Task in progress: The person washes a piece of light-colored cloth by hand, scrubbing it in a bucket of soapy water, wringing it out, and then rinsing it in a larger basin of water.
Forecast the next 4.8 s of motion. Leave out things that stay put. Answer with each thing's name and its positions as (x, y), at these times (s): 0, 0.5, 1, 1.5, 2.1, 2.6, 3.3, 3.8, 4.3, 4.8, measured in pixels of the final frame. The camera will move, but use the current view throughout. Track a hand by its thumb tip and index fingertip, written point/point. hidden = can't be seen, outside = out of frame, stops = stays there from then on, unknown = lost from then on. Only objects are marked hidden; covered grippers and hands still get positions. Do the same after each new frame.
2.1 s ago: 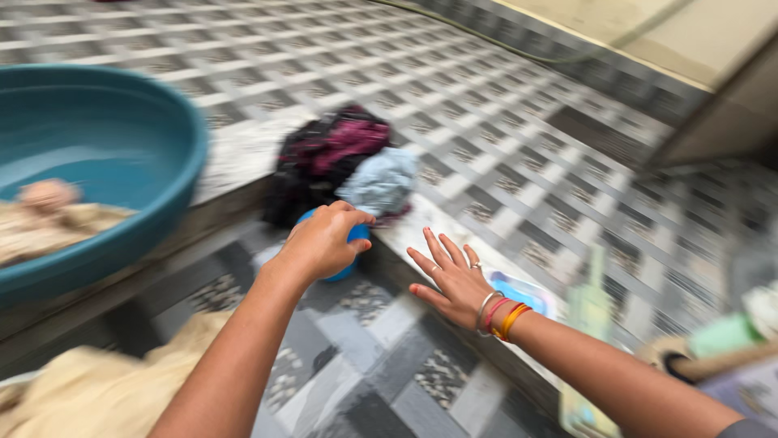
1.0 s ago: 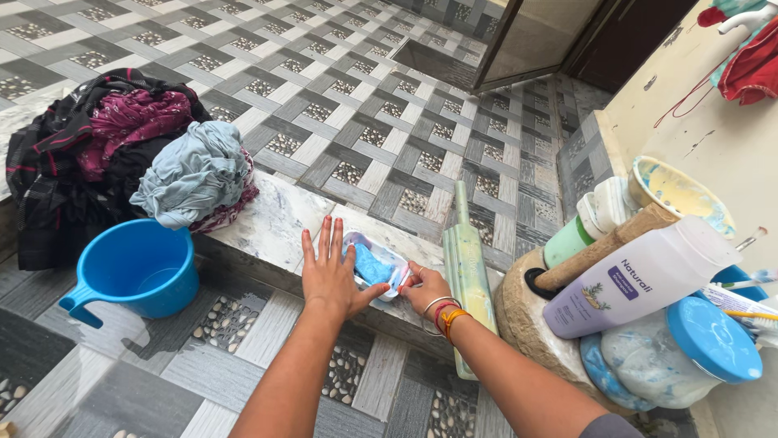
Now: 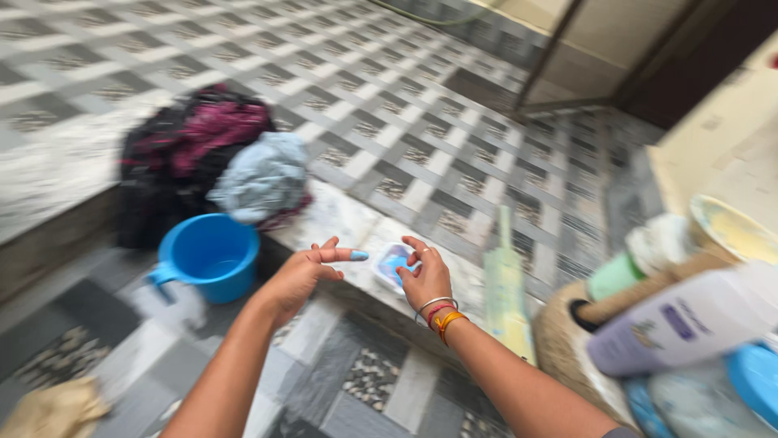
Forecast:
beige cloth: (55, 411) (55, 411) (55, 411) outside outside outside outside outside outside outside
left hand: (338, 279)/(360, 256) outside unknown
right hand: (399, 271)/(403, 239) (70, 349)/(44, 333) outside outside outside outside outside outside outside outside

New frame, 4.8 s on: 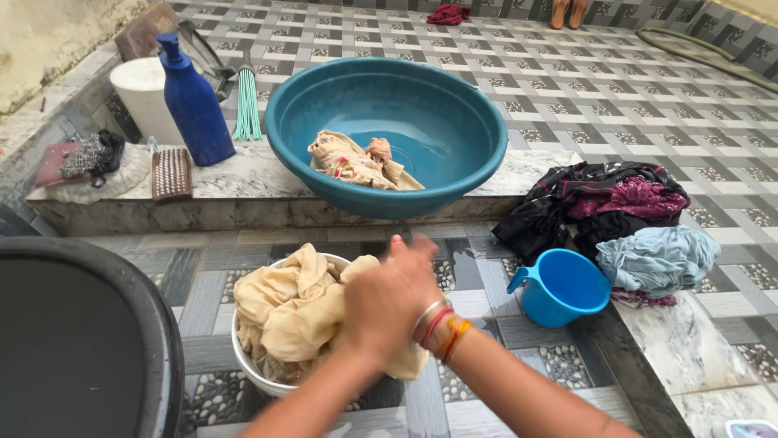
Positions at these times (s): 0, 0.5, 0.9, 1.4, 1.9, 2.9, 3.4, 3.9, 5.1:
beige cloth: (322, 314) (321, 314) (319, 314) (317, 313) (328, 312) (345, 334) (317, 336) (322, 332) (338, 341)
left hand: (409, 248)/(412, 255) (392, 234)/(400, 236) (405, 242)/(407, 246) (392, 231)/(389, 242) (400, 236)/(399, 249) (326, 232)/(337, 248) (91, 284)/(111, 271) (212, 234)/(207, 238) (311, 275)/(283, 307)
right hand: (382, 269)/(375, 268) (389, 239)/(371, 261) (382, 251)/(371, 253) (400, 239)/(391, 265) (396, 253)/(380, 251) (371, 249)/(333, 277) (316, 247)/(264, 282) (316, 245)/(271, 277) (327, 288)/(299, 277)

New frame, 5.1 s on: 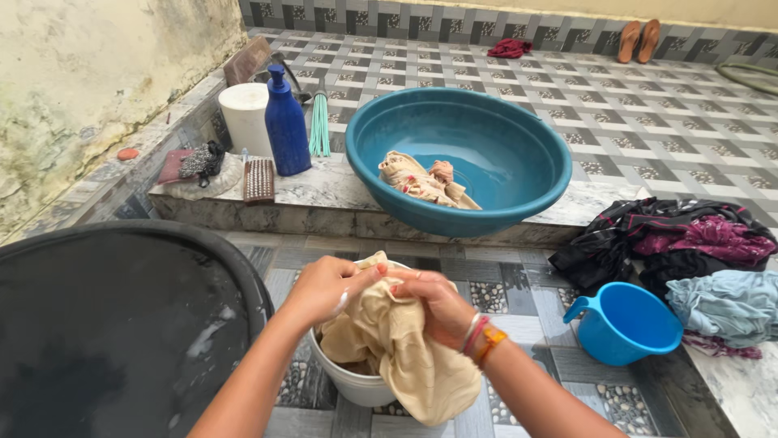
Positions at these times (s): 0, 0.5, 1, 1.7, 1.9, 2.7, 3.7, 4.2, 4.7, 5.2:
beige cloth: (395, 335) (411, 316) (389, 313) (391, 311) (393, 310) (405, 318) (389, 320) (383, 327) stops
left hand: (379, 271)/(352, 296) (391, 225)/(391, 264) (474, 246)/(457, 273) (457, 232)/(455, 251) (471, 236)/(463, 257) (445, 219)/(450, 240) (258, 217)/(267, 222) (296, 226)/(313, 230) (188, 256)/(206, 262) (297, 223)/(310, 214)
right hand: (395, 281)/(370, 270) (446, 247)/(430, 255) (441, 242)/(415, 253) (431, 255)/(423, 250) (440, 248)/(432, 246) (430, 257)/(424, 241) (409, 264)/(398, 269) (389, 266)/(370, 261) (387, 251)/(348, 271) (358, 288)/(341, 275)

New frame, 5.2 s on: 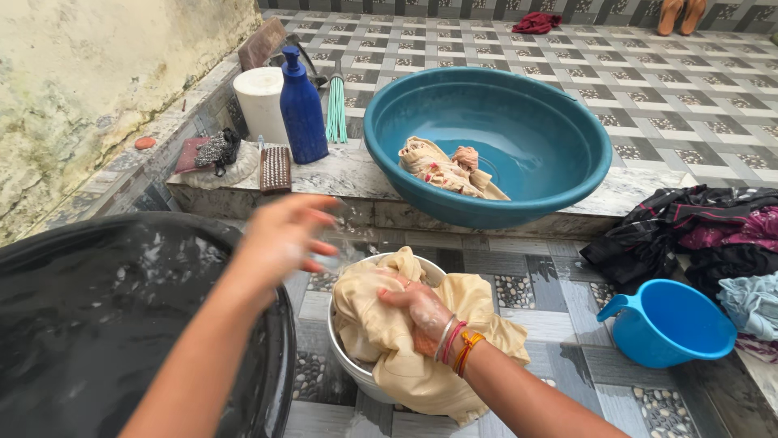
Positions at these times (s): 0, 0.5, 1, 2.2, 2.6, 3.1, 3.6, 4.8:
beige cloth: (411, 331) (408, 332) (413, 333) (410, 338) (418, 334) (414, 334) (415, 328) (434, 338)
left hand: (316, 220)/(330, 210) (270, 239)/(286, 235) (231, 248)/(213, 232) (265, 221)/(280, 247) (286, 228)/(287, 229) (326, 232)/(340, 237) (396, 377)/(408, 311) (403, 316)/(395, 299)
right hand: (381, 289)/(363, 275) (405, 266)/(359, 282) (370, 322)/(356, 287) (374, 297)/(354, 297) (369, 301)/(361, 304) (369, 280)/(369, 296) (410, 364)/(405, 293) (434, 369)/(446, 268)

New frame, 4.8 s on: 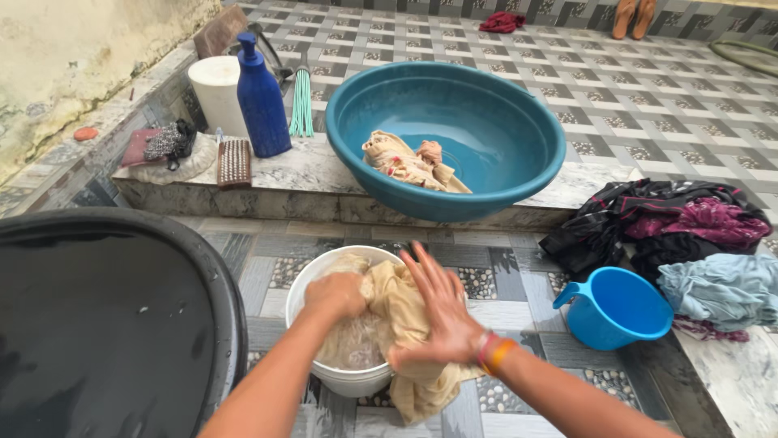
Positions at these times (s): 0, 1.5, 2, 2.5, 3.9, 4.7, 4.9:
beige cloth: (395, 326) (359, 297) (358, 305) (361, 314) (358, 294) (350, 309) (346, 304)
left hand: (365, 306)/(357, 288) (347, 355)/(355, 275) (345, 306)/(344, 295) (358, 310)/(341, 281) (384, 309)/(384, 297) (339, 323)/(330, 258) (335, 356)/(334, 268)
right hand: (392, 357)/(404, 255) (374, 345)/(370, 274) (377, 303)/(376, 295) (378, 312)/(373, 276) (411, 294)/(410, 245) (363, 321)/(361, 247) (364, 355)/(354, 268)

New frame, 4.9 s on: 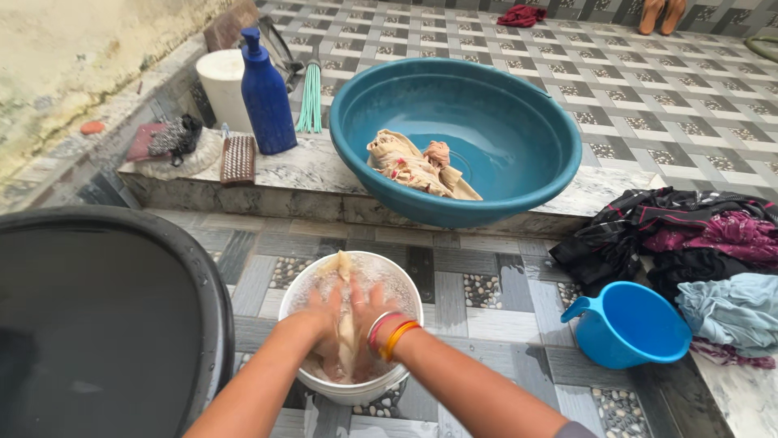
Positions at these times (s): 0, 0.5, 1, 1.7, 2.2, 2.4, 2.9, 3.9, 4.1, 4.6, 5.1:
beige cloth: (346, 320) (354, 317) (355, 324) (355, 326) (353, 320) (353, 320) (354, 325) (368, 265) (378, 249) (386, 219) (367, 165)
left hand: (332, 376)/(336, 281) (340, 328)/(326, 319) (339, 310)/(341, 284) (356, 317)/(384, 230) (321, 386)/(344, 280) (326, 355)/(348, 280) (332, 316)/(332, 316) (354, 247)/(361, 204) (361, 232)/(365, 190) (302, 191)/(355, 172) (291, 294)/(355, 299)
right hand: (362, 375)/(356, 282) (373, 319)/(379, 297) (358, 361)/(363, 257) (393, 356)/(401, 307) (383, 369)/(359, 273) (387, 346)/(363, 273) (375, 318)/(377, 317) (379, 308)/(363, 245) (366, 294)/(367, 224) (405, 211)/(410, 186) (394, 156)/(367, 152)

